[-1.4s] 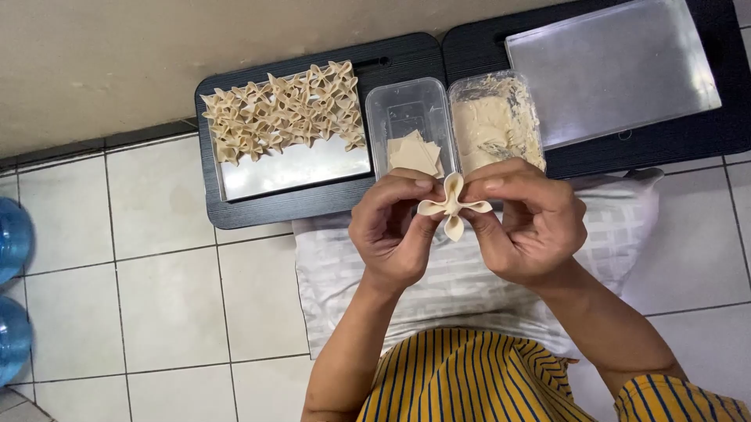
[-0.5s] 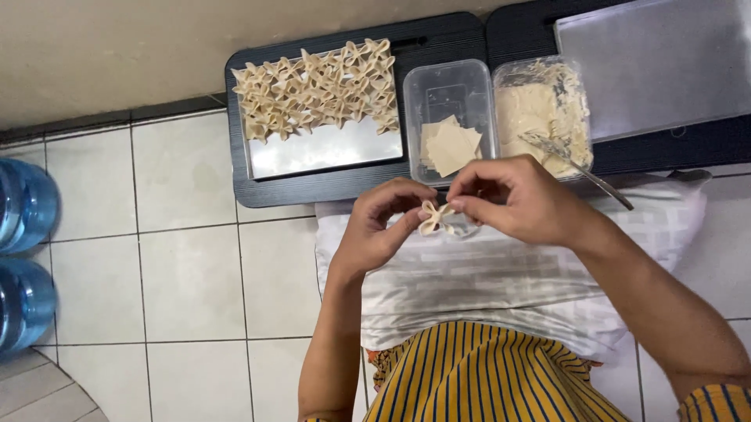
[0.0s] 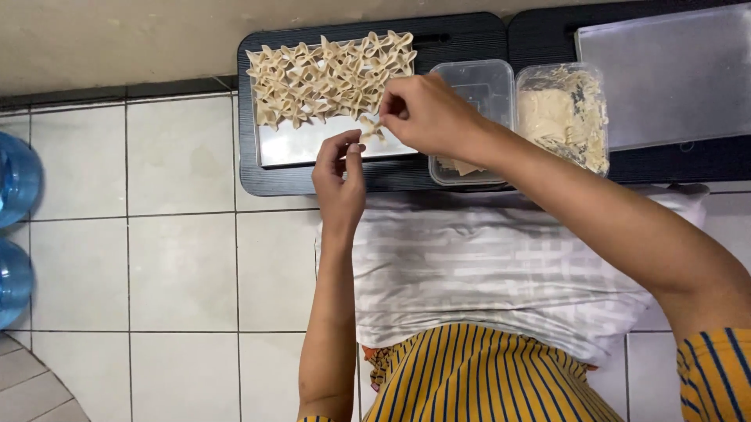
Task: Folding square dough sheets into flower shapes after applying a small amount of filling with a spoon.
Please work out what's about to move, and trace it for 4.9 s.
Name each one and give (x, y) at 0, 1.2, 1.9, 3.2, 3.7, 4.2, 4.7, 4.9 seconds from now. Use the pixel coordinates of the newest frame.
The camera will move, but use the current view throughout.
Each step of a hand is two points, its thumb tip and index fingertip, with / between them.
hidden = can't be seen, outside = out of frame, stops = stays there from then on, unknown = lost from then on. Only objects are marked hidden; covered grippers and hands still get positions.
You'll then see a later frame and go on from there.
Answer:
flower-shaped folded dough: (373, 127) (382, 121) (407, 129) stops
square dough sheet: hidden hidden (478, 149) (496, 151) (515, 144) (529, 151) stops
metal fork: (577, 157) hidden hidden hidden (602, 192) (619, 167) (623, 162) (626, 156)
left hand: (355, 149)/(360, 135) (366, 141)/(371, 122) (472, 177)/(473, 151) (467, 137)/(479, 143) (500, 144)/(500, 124) (519, 151)/(520, 131) stops
right hand: (388, 118)/(385, 118) (388, 107)/(384, 101) (497, 177)/(488, 145) (545, 162)/(540, 134) (627, 228)/(620, 188) (636, 165)/(622, 161) (640, 161)/(628, 158) (661, 147)/(639, 148)

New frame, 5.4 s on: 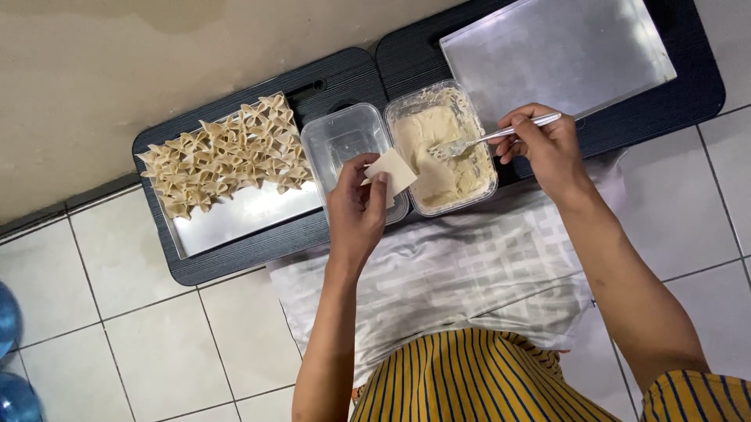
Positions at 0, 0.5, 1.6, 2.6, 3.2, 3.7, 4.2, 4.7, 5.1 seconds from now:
metal fork: (494, 135) (506, 133) (499, 141) (505, 133) (519, 124) (532, 118) (502, 139) (497, 143) (499, 158)
left hand: (378, 176)/(377, 158) (380, 174)/(378, 155) (378, 170)/(377, 154) (377, 172)/(376, 153) (381, 174)/(380, 155) (388, 175)/(388, 162) (387, 176)/(394, 160) (379, 181)/(388, 160) (373, 181)/(380, 159)
right hand: (514, 117)/(500, 123) (540, 116)/(525, 118) (537, 120)/(509, 126) (523, 122)/(511, 124) (553, 109)/(539, 113) (568, 103)/(555, 105) (533, 125)/(518, 122) (541, 137)/(516, 138) (539, 155)/(523, 151)

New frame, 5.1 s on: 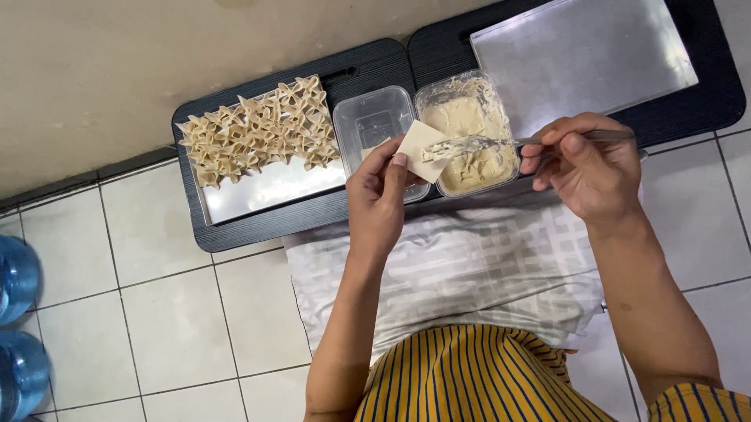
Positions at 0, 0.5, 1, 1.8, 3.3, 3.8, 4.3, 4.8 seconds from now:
square dough sheet: (425, 151) (426, 154) (427, 143) (422, 150) (422, 150) (414, 147) (407, 147) (429, 150)
metal fork: (528, 142) (524, 138) (537, 139) (551, 151) (536, 153) (534, 160) (545, 163) (541, 166)
left hand: (401, 158)/(409, 138) (403, 162)/(416, 148) (408, 164)/(414, 150) (414, 171)/(414, 174) (406, 168)/(429, 162) (400, 165)/(425, 170) (402, 167)/(424, 156) (412, 168)/(430, 178)
right hand: (569, 140)/(552, 136) (571, 134)/(554, 129) (581, 145)/(561, 128) (579, 159)/(568, 147) (573, 162)/(552, 140) (577, 165)/(553, 160) (562, 173)/(552, 156) (557, 185)/(550, 166)

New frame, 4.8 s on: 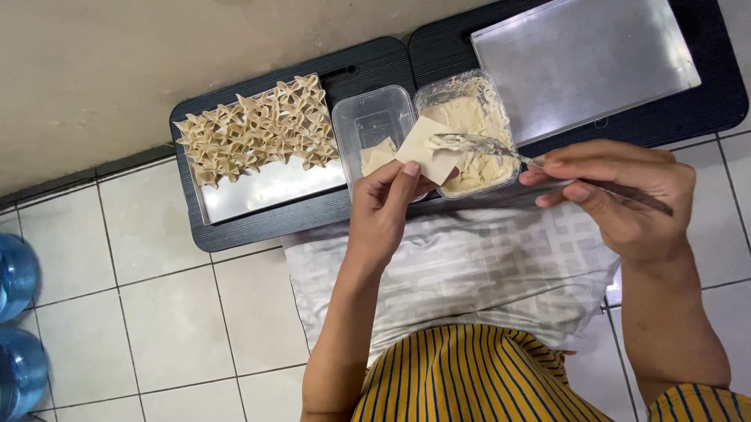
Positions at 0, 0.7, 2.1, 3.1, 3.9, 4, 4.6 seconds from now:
metal fork: (544, 168) (541, 168) (545, 174) (552, 191) stops
left hand: (413, 168)/(432, 179) (408, 168)/(428, 157) (411, 169)/(441, 162) (397, 168)/(426, 170) (407, 168)/(432, 177) (402, 165)/(429, 170) (401, 164)/(427, 167)
right hand: (560, 187)/(553, 168) (571, 181)/(563, 164) (577, 193)/(559, 180) (563, 208)/(559, 196) (562, 209)/(562, 194) (562, 221)/(558, 195) (575, 206)/(562, 183)

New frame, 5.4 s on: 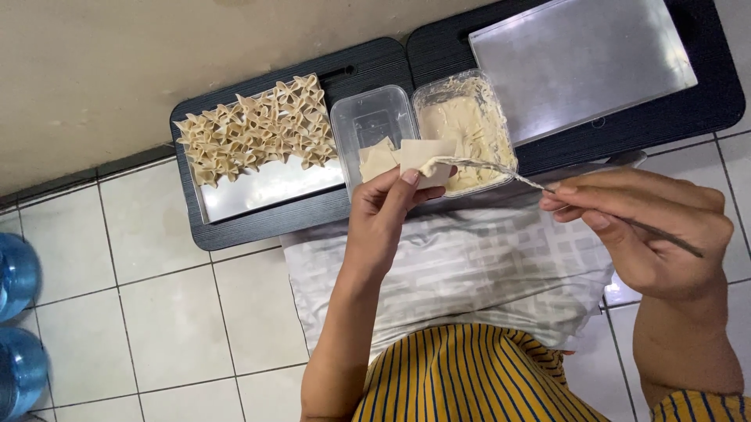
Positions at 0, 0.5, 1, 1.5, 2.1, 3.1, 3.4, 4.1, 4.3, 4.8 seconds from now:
square dough sheet: (427, 163) (429, 159) (426, 165) (417, 160) (434, 162) (422, 156) (425, 152) (422, 145) (422, 149) (426, 155)
metal fork: (559, 195) (554, 193) (547, 204) (555, 202) (557, 191) (541, 203) (541, 202) (536, 203) (542, 197) (555, 187)
left hand: (413, 173)/(438, 174) (409, 172)/(430, 190) (408, 173)/(432, 177) (397, 169)/(412, 195) (420, 174)/(438, 169) (402, 169)/(412, 201) (410, 166)/(433, 177) (408, 168)/(422, 198) (410, 172)/(423, 191) (413, 172)/(431, 176)
right hand: (579, 212)/(569, 197) (577, 223)/(564, 202) (567, 223)/(552, 205) (569, 224)/(566, 212) (568, 212)/(564, 201) (554, 229)/(546, 214) (557, 227)/(548, 209) (559, 238)/(549, 219) (567, 221)/(553, 212) (579, 204)/(567, 180)

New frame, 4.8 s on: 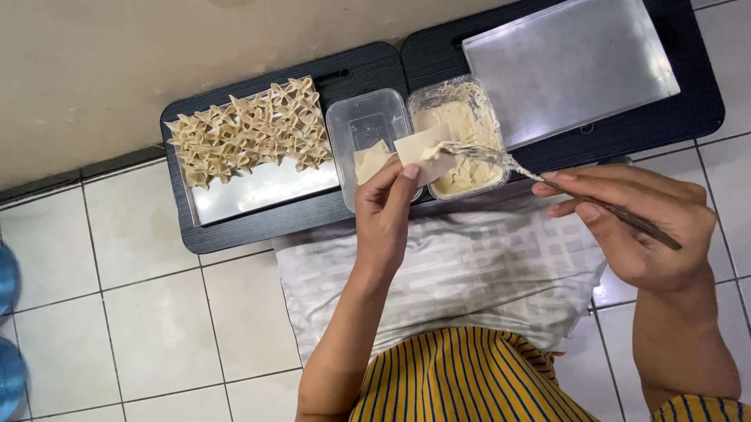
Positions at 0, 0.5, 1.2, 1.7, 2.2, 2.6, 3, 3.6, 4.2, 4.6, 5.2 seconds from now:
square dough sheet: (426, 155) (438, 153) (438, 152) (426, 149) (429, 154) (424, 152) (420, 164) (410, 163) (412, 163) (415, 163) (424, 166)
metal fork: (554, 186) (552, 184) (553, 202) (565, 200) (590, 195) (606, 165) (530, 163) (539, 156) (540, 153) (548, 146) (588, 131)
left hand: (414, 172)/(431, 176) (415, 168)/(438, 163) (417, 166)/(434, 184) (409, 167)/(425, 179) (410, 161)/(421, 195) (404, 162)/(421, 183) (400, 169)/(414, 191) (392, 171)/(408, 160) (391, 171)/(408, 159) (395, 170)/(413, 159) (406, 168)/(431, 172)
right hand: (577, 203)/(565, 180) (575, 213)/(566, 190) (573, 224)/(565, 205) (583, 220)/(578, 206) (614, 208)/(605, 198) (631, 185)/(621, 163) (545, 174)/(534, 164) (549, 153)/(539, 151) (561, 146)/(551, 143) (572, 140)/(562, 135) (615, 132)/(605, 123)

